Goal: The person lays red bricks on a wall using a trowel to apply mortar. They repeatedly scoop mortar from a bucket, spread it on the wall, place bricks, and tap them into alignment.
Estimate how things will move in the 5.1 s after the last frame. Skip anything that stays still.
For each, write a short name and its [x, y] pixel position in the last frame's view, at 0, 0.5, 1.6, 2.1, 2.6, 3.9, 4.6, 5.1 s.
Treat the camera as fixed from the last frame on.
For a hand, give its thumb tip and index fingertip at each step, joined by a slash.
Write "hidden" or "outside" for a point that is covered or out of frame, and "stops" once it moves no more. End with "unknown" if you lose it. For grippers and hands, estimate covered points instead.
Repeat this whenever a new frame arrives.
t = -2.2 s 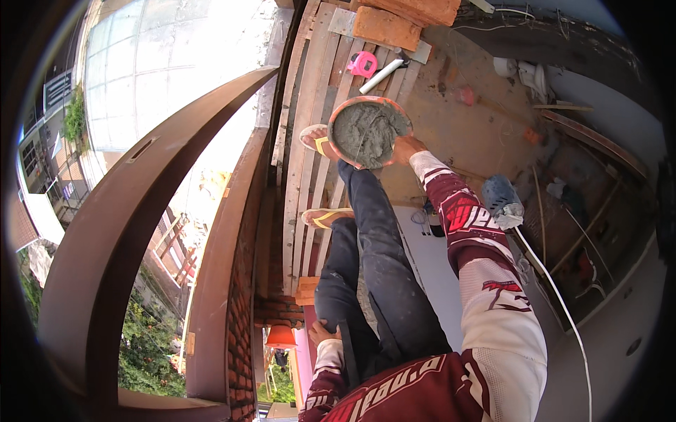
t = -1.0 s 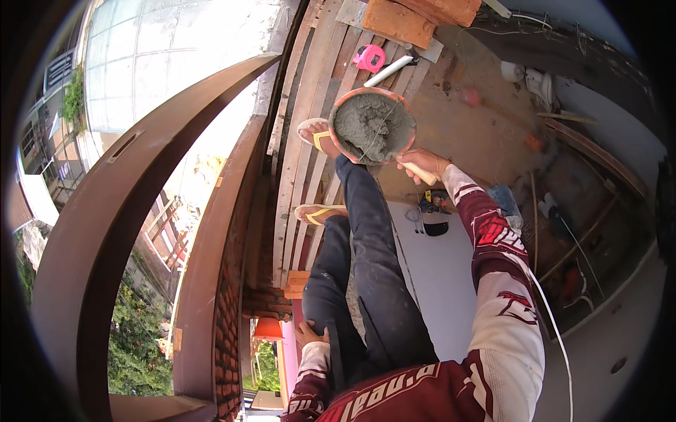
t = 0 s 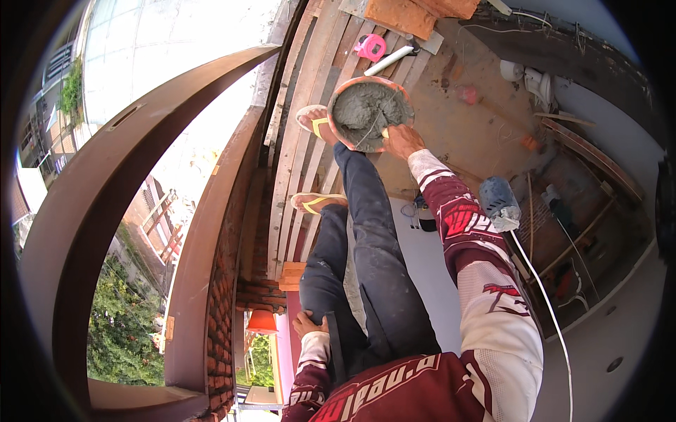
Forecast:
wooden-handled trowel: [384, 124] [375, 135] [382, 133] [402, 119] [415, 122] [375, 139] [402, 134] [380, 140]
right hand: [389, 144]/[396, 138] [381, 146]/[389, 143] [385, 153]/[389, 148] [402, 135]/[408, 127] [418, 145]/[422, 138] [379, 151]/[385, 151] [400, 152]/[407, 148] [381, 151]/[388, 145]

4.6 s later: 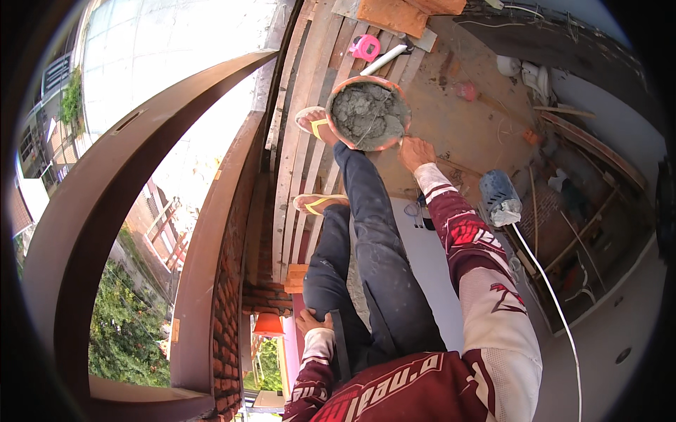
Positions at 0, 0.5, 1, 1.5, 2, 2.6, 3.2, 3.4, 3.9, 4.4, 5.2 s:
wooden-handled trowel: [400, 132] [378, 139] [402, 142] [477, 165] hidden hidden hidden hidden hidden hidden hidden
left hand: [328, 315]/[310, 311] [324, 316]/[307, 312] [321, 309]/[303, 307] [320, 316]/[310, 308] [308, 312]/[309, 308] [328, 295]/[332, 292] [329, 296]/[335, 293] [320, 284]/[328, 282] [321, 294]/[325, 290] [319, 281]/[323, 278] [321, 297]/[323, 295]
right hand: [399, 150]/[406, 145] [380, 150]/[387, 143] [412, 158]/[420, 155] [500, 201]/[510, 178] unknown

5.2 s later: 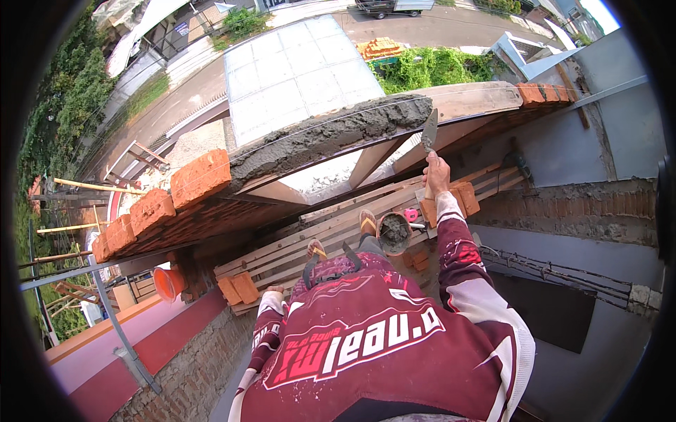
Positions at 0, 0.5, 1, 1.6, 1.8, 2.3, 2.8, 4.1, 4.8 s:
wooden-handled trowel: [430, 137] [282, 179] [290, 184] [403, 252] [396, 261] [391, 249] [381, 251] [281, 160] [268, 154]
left hand: [282, 288]/[280, 291] [267, 284]/[265, 287] [266, 287]/[264, 290] [255, 289]/[253, 291] [257, 282]/[254, 284] [282, 274]/[280, 274] [280, 268]/[279, 269] [306, 291]/[299, 287] [291, 284]/[291, 287]
right hand: [428, 154]/[423, 163] [282, 202]/[292, 203] [302, 215]/[307, 205] [399, 263]/[403, 263] [396, 265]/[395, 266] [384, 252]/[384, 252] [386, 254]/[388, 256] [297, 155]/[298, 146] [272, 153]/[283, 159]

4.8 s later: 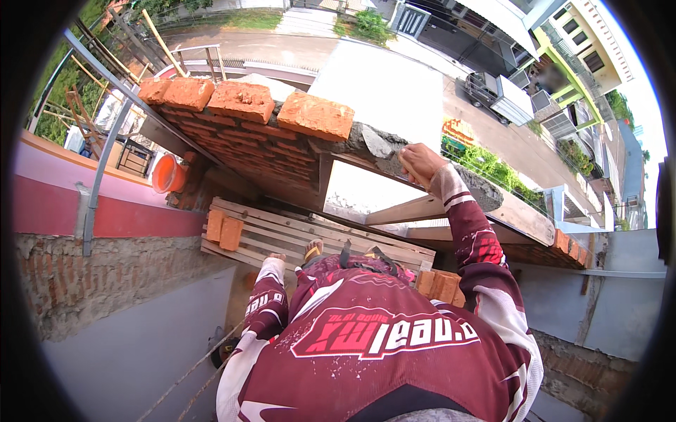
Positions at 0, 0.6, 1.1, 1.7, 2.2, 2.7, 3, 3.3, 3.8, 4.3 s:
wooden-handled trowel: [384, 148] [392, 154] [346, 171] [416, 191] [487, 237] [399, 305] [381, 295] [387, 285] stops
left hand: [284, 260]/[280, 262] [282, 261]/[278, 265] [264, 272]/[260, 272] [263, 253]/[260, 258] [273, 247]/[269, 249] [275, 253]/[271, 253] [272, 242]/[268, 240] [305, 237]/[302, 235] [284, 227]/[279, 226] [294, 229]/[289, 228]
right hand: [397, 150]/[398, 162] [401, 179]/[407, 175] [347, 201]/[356, 193] [413, 216]/[420, 210] [473, 252]/[476, 254] [391, 311]/[393, 314] [375, 300]/[377, 303] [385, 291]/[391, 297] [439, 296]/[436, 312] [433, 290]/[446, 301]

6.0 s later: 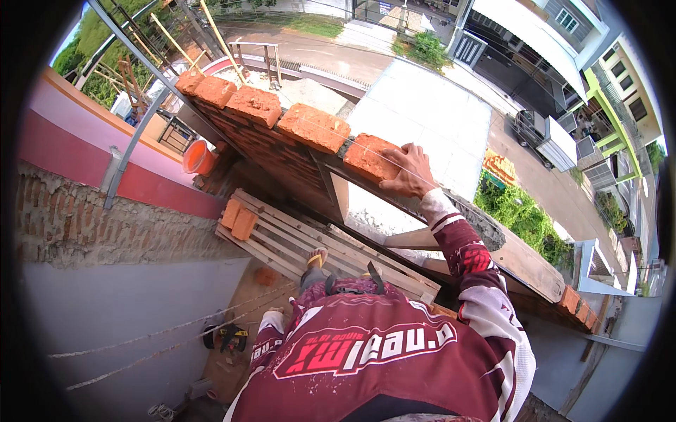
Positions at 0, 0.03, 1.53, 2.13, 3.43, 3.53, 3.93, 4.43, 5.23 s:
left hand: [282, 309]/[280, 311] [282, 314]/[281, 316] [269, 283]/[269, 285] [271, 269]/[272, 275] [271, 249]/[266, 251] [269, 248]/[265, 250] [288, 228]/[283, 228] [295, 223]/[289, 222] [292, 228]/[286, 227]
right hand: [388, 187]/[389, 154] [386, 185]/[387, 153] [388, 185]/[387, 154] [409, 196]/[414, 157] [391, 276]/[400, 272] [387, 315]/[393, 317] [401, 322]/[405, 325] [416, 312]/[420, 312] [422, 321]/[438, 329]

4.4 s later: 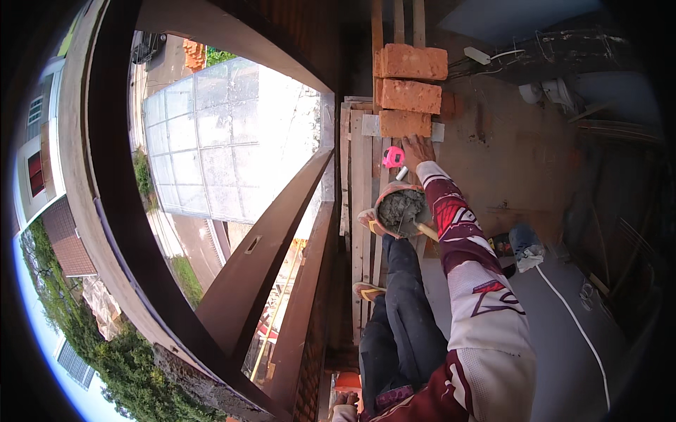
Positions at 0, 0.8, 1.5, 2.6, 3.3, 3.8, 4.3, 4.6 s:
red brick: [410, 96] [408, 101] [298, 379] [225, 401] [230, 408] [224, 408] stops
left hand: [351, 391]/[353, 391] [357, 389]/[358, 391] [366, 369]/[368, 373] [410, 351]/[415, 350] [424, 353]/[426, 352] [383, 368]/[385, 366] [344, 384]/[345, 383] [346, 390]/[345, 389]
right hand: [408, 153]/[406, 140] [420, 124]/[424, 86] [376, 397]/[298, 360] [242, 401]/[192, 396] [252, 412]/[203, 398] [259, 414]/[217, 421] [436, 270]/[440, 266] [423, 225]/[428, 221]

